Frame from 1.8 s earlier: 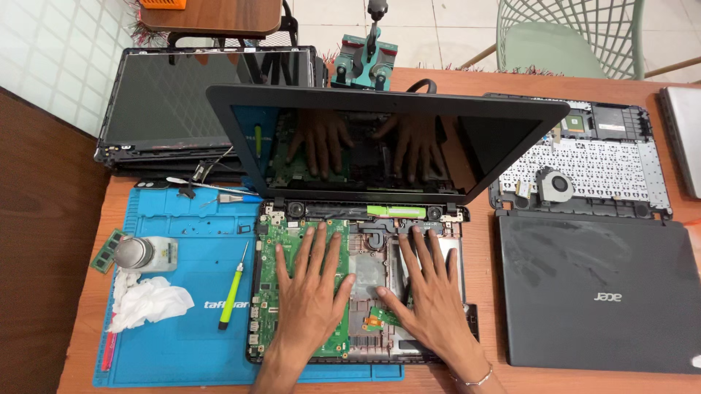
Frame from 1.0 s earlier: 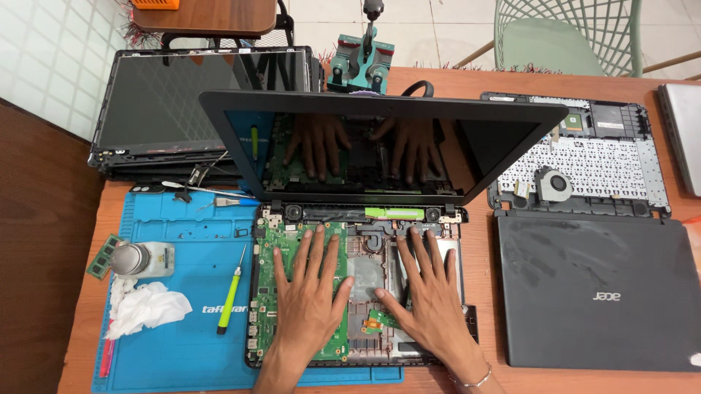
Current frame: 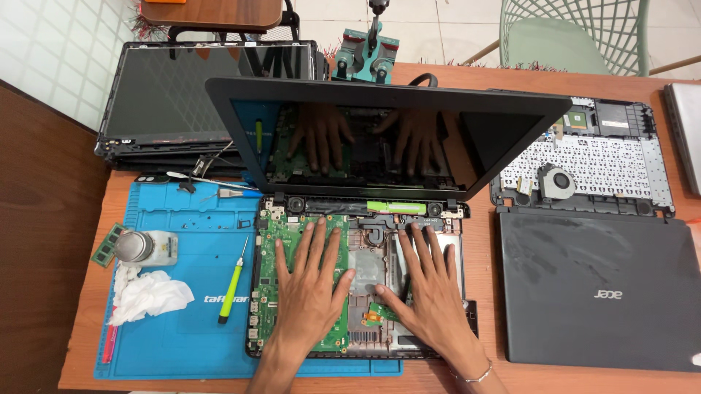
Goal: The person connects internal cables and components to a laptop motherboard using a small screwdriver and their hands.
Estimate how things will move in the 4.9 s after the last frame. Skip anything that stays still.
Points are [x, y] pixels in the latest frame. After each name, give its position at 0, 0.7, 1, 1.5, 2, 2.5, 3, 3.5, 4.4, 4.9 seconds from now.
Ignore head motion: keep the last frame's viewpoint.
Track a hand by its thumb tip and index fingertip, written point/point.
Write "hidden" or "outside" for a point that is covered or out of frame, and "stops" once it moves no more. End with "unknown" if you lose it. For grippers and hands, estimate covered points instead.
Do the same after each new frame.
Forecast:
lime green screwdriver: [232, 286] [232, 286] [232, 286] [232, 286] [232, 286] [232, 286] [232, 286] [225, 289] [174, 306] [174, 305]
left hand: [352, 271]/[335, 231] [324, 290]/[322, 272] [301, 308]/[294, 275] [293, 345]/[277, 299] [283, 336]/[275, 295] [291, 323]/[277, 281] [268, 307]/[256, 276] [238, 297]/[231, 294] [187, 315]/[182, 311] [184, 316]/[181, 310]
right hand: [376, 288]/[406, 231] [370, 313]/[393, 248] [349, 354]/[360, 262] [344, 356]/[350, 269] [347, 353]/[349, 268] [342, 355]/[346, 268] [340, 353]/[342, 269] [326, 304]/[319, 251] [300, 284]/[294, 242] [297, 284]/[290, 243]

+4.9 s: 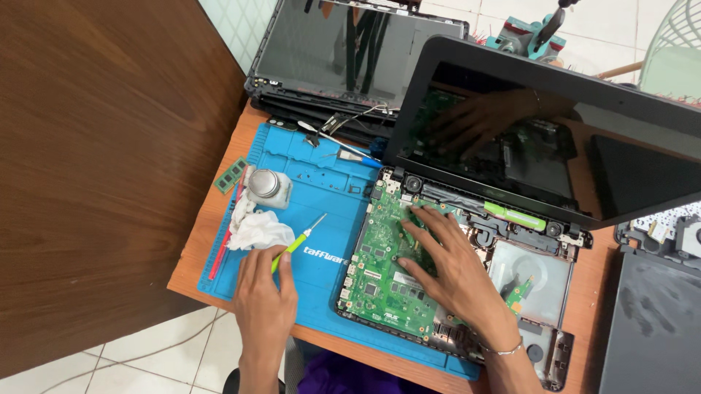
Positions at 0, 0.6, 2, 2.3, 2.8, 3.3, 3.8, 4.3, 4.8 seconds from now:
lime green screwdriver: [295, 245] [374, 257] [360, 262] [370, 260] [378, 255] [403, 238] [427, 216] [440, 209] hidden
left hand: [286, 256]/[283, 250] [348, 258]/[348, 253] [332, 263]/[334, 259] [343, 261]/[343, 256] [350, 255]/[350, 251] [364, 237]/[366, 231] [387, 218]/[390, 210] [412, 218]/[406, 205] [372, 169]/[379, 168]
right hand: [399, 263]/[404, 221] [410, 263]/[408, 240] [403, 263]/[403, 246] [402, 266]/[405, 252] [416, 257]/[413, 248] [434, 250]/[434, 241] [444, 243]/[442, 234] [432, 239]/[435, 233] [412, 220]/[421, 192]

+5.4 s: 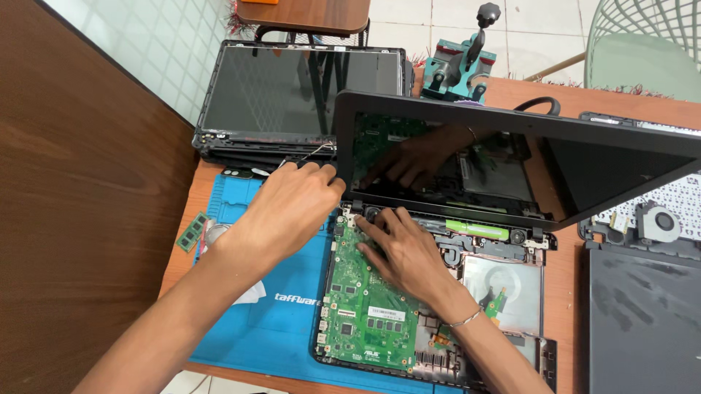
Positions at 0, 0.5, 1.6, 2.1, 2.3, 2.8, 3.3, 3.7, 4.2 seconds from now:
left hand: [319, 201]/[324, 198] [323, 203]/[338, 193] [319, 208]/[317, 204] [326, 207]/[317, 202] [336, 214]/[337, 210] [337, 211]/[338, 206] [334, 211]/[333, 211] [329, 214]/[326, 212] [336, 220]/[334, 218]

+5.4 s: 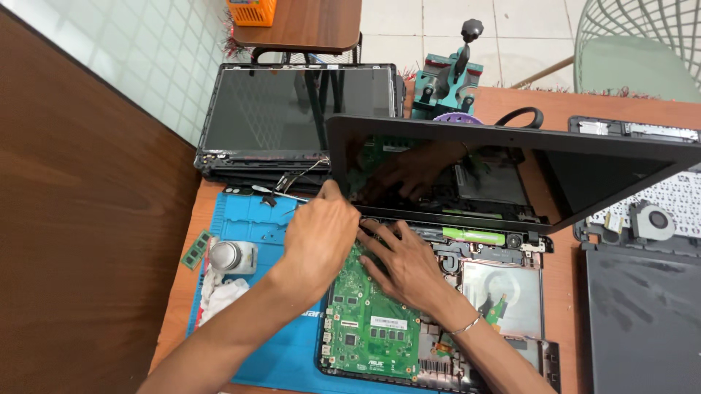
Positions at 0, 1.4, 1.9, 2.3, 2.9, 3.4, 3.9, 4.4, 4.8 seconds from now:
left hand: [333, 221]/[328, 220] [340, 226]/[343, 222] [340, 224]/[337, 222] [322, 223]/[321, 220] [331, 228]/[330, 227] [327, 229]/[328, 223] [331, 234]/[334, 230] [325, 228]/[328, 221] [291, 290]/[281, 296]
right hand: [364, 262]/[360, 230] [366, 259]/[368, 244] [366, 261]/[365, 241] [363, 258]/[358, 228] [363, 260]/[358, 230] [362, 262]/[359, 234] [362, 261]/[364, 242] [364, 263]/[359, 232] [385, 287]/[380, 246]

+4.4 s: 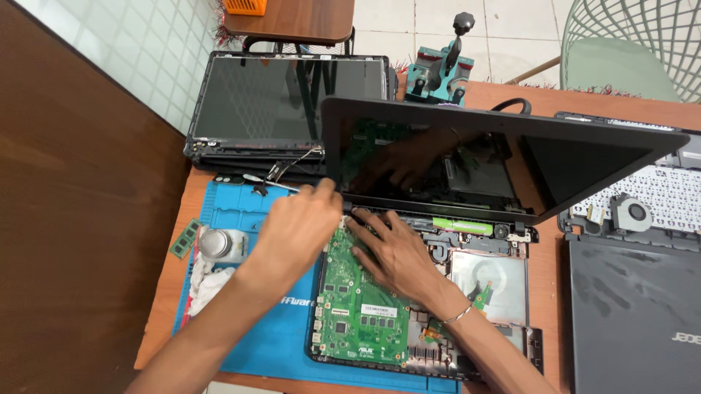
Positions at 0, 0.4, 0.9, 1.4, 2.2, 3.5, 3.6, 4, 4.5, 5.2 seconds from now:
lime green screwdriver: hidden [280, 267] [294, 280] [300, 287] stops
small L-shaped green circuit board with orange ribbon: [442, 327] [442, 327] [464, 337] [466, 332] [466, 330] [449, 349] [443, 346] [446, 336] stops
left hand: [318, 215]/[321, 208] [283, 278]/[274, 284] [299, 284]/[286, 294] [334, 289]/[327, 276] [391, 319]/[399, 305] [397, 358]/[403, 348] [399, 363]/[403, 348] [390, 372]/[400, 346] [398, 372]/[399, 346] [395, 366]/[397, 345]
right hand: [356, 251]/[352, 220] [378, 273]/[373, 234] [476, 275]/[473, 250] [484, 326]/[501, 275] [468, 348]/[482, 282] [440, 373]/[442, 318] [429, 374]/[425, 331] [440, 380]/[439, 332] [432, 358]/[429, 331] [440, 363]/[428, 337]

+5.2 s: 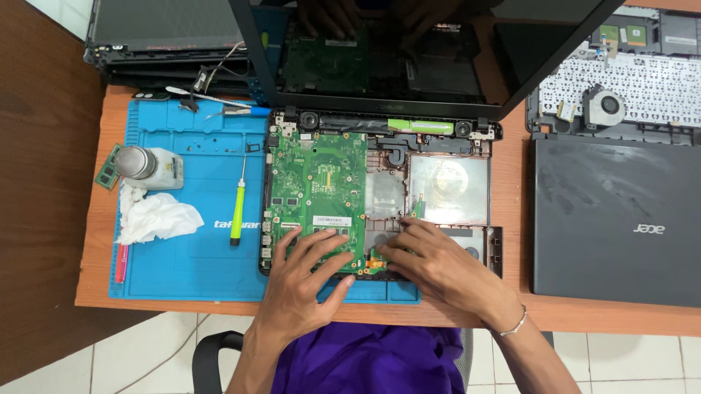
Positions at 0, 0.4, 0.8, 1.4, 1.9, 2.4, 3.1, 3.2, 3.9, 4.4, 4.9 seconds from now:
left hand: [349, 280]/[350, 260] [350, 280]/[351, 259] [349, 285]/[353, 262] [349, 286]/[350, 261] [349, 287]/[350, 261] [348, 292]/[352, 265] [349, 294]/[352, 267] [348, 293]/[352, 266] [348, 293]/[351, 264] [342, 281]/[350, 259] [338, 269]/[350, 252]
right hand: [393, 274]/[382, 251] [407, 278]/[377, 251] [414, 277]/[381, 257] [413, 280]/[379, 260] [417, 281]/[378, 263] [399, 280]/[376, 261] [406, 290]/[381, 266] [406, 287]/[381, 264] [407, 284]/[380, 265] stops

